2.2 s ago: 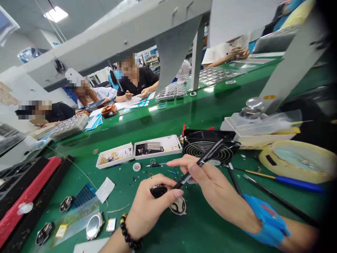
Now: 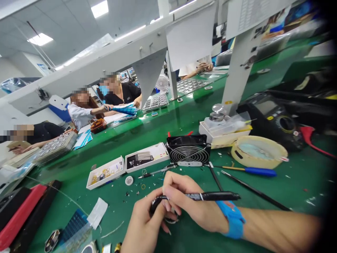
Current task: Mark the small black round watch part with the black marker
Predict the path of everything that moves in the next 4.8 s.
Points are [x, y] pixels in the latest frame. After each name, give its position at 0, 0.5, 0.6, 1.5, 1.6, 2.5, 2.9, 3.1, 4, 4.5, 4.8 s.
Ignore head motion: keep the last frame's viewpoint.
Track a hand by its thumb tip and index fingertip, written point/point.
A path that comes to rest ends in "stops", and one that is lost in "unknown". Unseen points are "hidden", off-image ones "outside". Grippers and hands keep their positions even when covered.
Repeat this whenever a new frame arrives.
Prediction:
black marker: [202, 197] [203, 212] [203, 214] stops
left hand: [169, 199]/[175, 199] [170, 201]/[173, 192] [170, 202]/[173, 192] [170, 201]/[172, 193] [170, 201]/[173, 193] [170, 202]/[173, 194] stops
right hand: [165, 188]/[172, 200] [165, 202]/[171, 215] [165, 204]/[170, 216] [164, 203]/[168, 214] [164, 203]/[168, 214] [163, 203]/[168, 213] [164, 200]/[169, 212] [163, 203]/[167, 213] [164, 199]/[168, 211] [164, 203]/[168, 212] [164, 202]/[167, 211]

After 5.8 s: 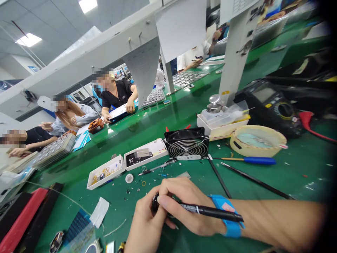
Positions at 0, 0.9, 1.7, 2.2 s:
small black round watch part: [155, 204] [157, 200] [121, 184] [50, 198]
black marker: [201, 209] [206, 186] [196, 212] hidden
left hand: [170, 195]/[173, 192] [170, 195]/[172, 186] [131, 178]/[132, 174] [52, 191]/[57, 185]
right hand: [163, 201]/[166, 208] [170, 170]/[170, 178] [184, 191]/[173, 187] [182, 206]/[174, 200]

